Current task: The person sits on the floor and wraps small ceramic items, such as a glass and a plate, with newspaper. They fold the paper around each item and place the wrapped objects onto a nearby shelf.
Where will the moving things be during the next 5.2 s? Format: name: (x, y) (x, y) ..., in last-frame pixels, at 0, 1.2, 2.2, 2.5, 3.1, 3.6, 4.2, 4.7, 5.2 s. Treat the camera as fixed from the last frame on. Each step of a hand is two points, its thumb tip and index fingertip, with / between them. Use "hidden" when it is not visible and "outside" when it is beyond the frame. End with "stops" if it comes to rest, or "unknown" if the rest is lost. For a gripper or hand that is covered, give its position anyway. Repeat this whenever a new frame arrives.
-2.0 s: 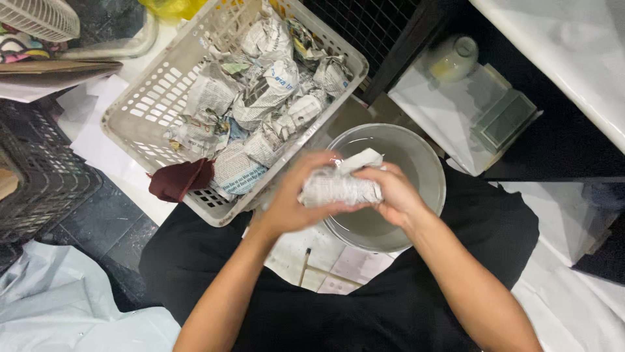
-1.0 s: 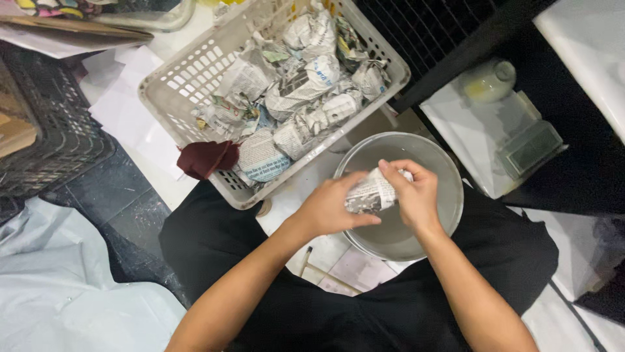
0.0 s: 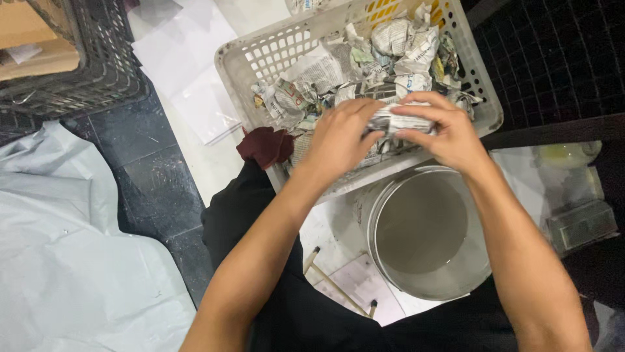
newspaper-wrapped bundle: (398, 119) hidden hidden hidden hidden hidden (366, 73) stops
newspaper sheet with blue label: (315, 70) (305, 81) (379, 69) (400, 110) (434, 75) (304, 81) (292, 82) (299, 84) (301, 90)
left hand: (382, 141)/(381, 112) (352, 166)/(350, 144) (376, 100)/(384, 104) (401, 162)/(413, 125) (390, 141)/(401, 94) (336, 164)/(318, 132) (360, 187)/(357, 169) (363, 187)/(360, 171) (364, 185)/(362, 169)
right hand: (399, 139)/(395, 112) (318, 76)/(333, 37) (407, 114)/(420, 98) (406, 159)/(413, 144) (428, 138)/(431, 126) (323, 99)/(317, 91) (296, 129)/(303, 123) (296, 137)/(298, 138) (287, 130)/(289, 132)

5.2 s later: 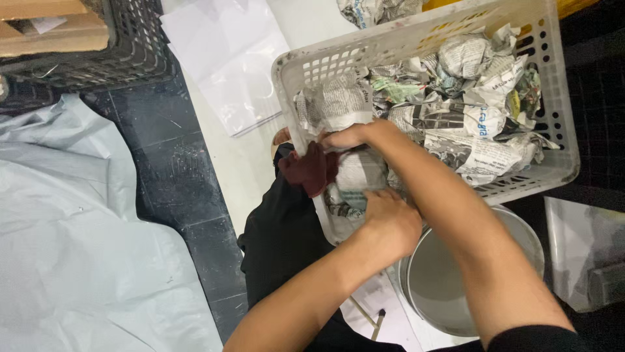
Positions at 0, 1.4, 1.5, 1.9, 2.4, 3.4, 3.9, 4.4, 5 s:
newspaper sheet with blue label: (340, 104) (371, 95) (389, 91) (442, 148) (456, 172) (430, 154) (493, 185) (547, 319) outside
left hand: (404, 231)/(401, 208) (408, 190)/(390, 162) (410, 174)/(376, 141) (432, 159)/(426, 131) (453, 183)/(445, 170) (440, 192)/(422, 171) (466, 212)/(481, 159) (507, 347)/(530, 277) outside
right hand: (319, 148)/(319, 147) (380, 93)/(383, 92) (398, 92)/(397, 90) (459, 162)/(449, 152) (476, 166)/(459, 164) (456, 122)/(468, 95) (535, 225)/(566, 187) outside outside

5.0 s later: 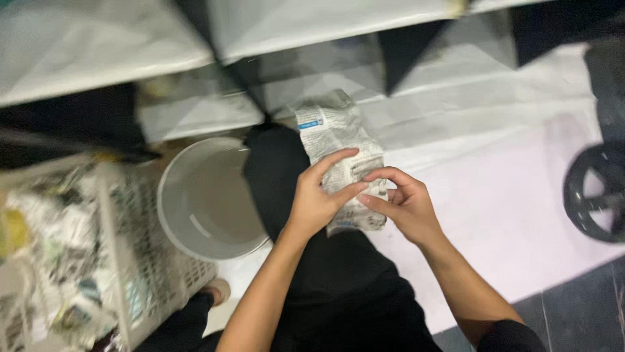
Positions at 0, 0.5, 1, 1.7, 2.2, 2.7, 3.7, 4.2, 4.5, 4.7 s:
newspaper sheet with blue label: (340, 156) (406, 155) (389, 151) (132, 269) (72, 321) (82, 292) (78, 295) (97, 301) (100, 292) (102, 287)
small clear glass: hidden hidden hidden (181, 258) (142, 304) (142, 295) (132, 301) hidden hidden hidden
left hand: (363, 185)/(355, 154) (414, 166)/(420, 131) (392, 164)/(393, 125) (164, 305)/(121, 258) outside/(16, 328) (106, 341)/(49, 305) (104, 318)/(112, 298) (102, 322)/(114, 299) (113, 321)/(121, 302) (120, 318)/(125, 300)
right hand: (367, 198)/(366, 180) (434, 38)/(449, 27) unknown

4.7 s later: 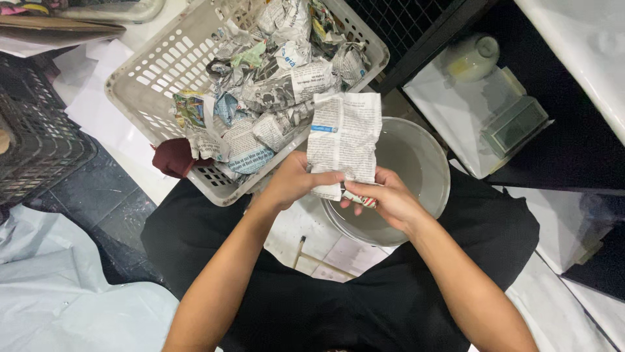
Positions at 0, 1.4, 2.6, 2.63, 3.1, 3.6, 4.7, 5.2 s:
newspaper sheet with blue label: (345, 143) (380, 131) (344, 144) (346, 143) (366, 127) (358, 138) (362, 145) (364, 145)
left hand: (338, 178)/(344, 167) (340, 176)/(325, 159) (344, 166)/(332, 161) (345, 167)/(335, 163) (345, 179)/(347, 166) (329, 156)/(340, 170) (328, 159)/(336, 151) (333, 169)/(335, 159)
right hand: (350, 184)/(344, 177) (372, 161)/(367, 160) (357, 178)/(355, 168) (358, 177)/(355, 168) (368, 168)/(365, 165) (357, 177)/(356, 172) (353, 174)/(357, 165) (363, 168)/(367, 160)

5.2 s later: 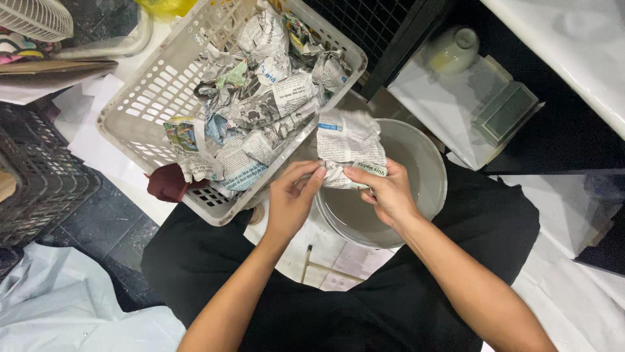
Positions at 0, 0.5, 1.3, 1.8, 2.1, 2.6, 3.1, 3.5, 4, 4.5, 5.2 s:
newspaper sheet with blue label: (350, 148) (353, 156) (358, 158) (358, 168) (361, 158) (355, 163) (339, 152) (338, 162) (328, 145) (329, 149) (322, 167)
left hand: (320, 174)/(322, 164) (325, 173)/(325, 164) (337, 195)/(328, 172) (338, 201)/(341, 182) (333, 196)/(334, 181) (332, 188)/(332, 158) (337, 184)/(347, 183) (331, 176)/(339, 184) (347, 192)/(347, 183) (342, 180)/(342, 167) (334, 182)/(337, 180)
right hand: (350, 170)/(355, 162) (353, 172)/(358, 161) (364, 172)/(364, 169) (363, 177)/(363, 173) (362, 175)/(363, 166) (356, 177)/(356, 172) (349, 187)/(349, 171) (354, 215)/(345, 173) (351, 179)/(344, 168) (363, 173)/(354, 172) (364, 210)/(344, 175)

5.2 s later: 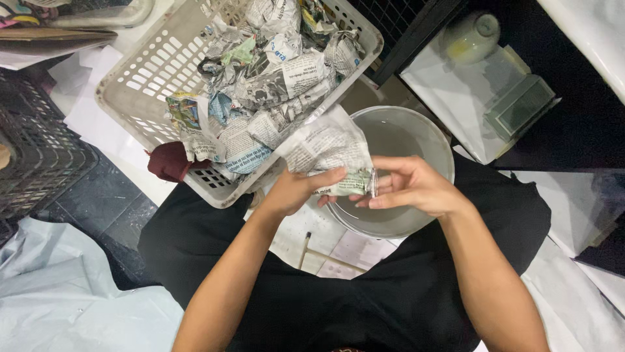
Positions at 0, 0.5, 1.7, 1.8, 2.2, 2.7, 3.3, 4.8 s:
newspaper sheet with blue label: (330, 156) (343, 175) (348, 203) (353, 197) (352, 189) (331, 177) (348, 190) (335, 172)
small clear glass: (369, 183) (368, 177) (357, 199) (361, 193) (355, 185) hidden hidden hidden
left hand: (342, 173)/(344, 171) (351, 190)/(353, 182) (361, 220)/(352, 222) (361, 213)/(355, 209) (368, 196)/(357, 206) (314, 133)/(318, 158) (342, 154)/(356, 162) (316, 144)/(331, 158)
right hand: (372, 203)/(353, 167) (374, 180)/(368, 170) (357, 214)/(359, 195) (350, 207)/(362, 197) (366, 160)/(355, 166) (324, 208)/(333, 160) (329, 197)/(339, 169) (335, 188)/(337, 176)

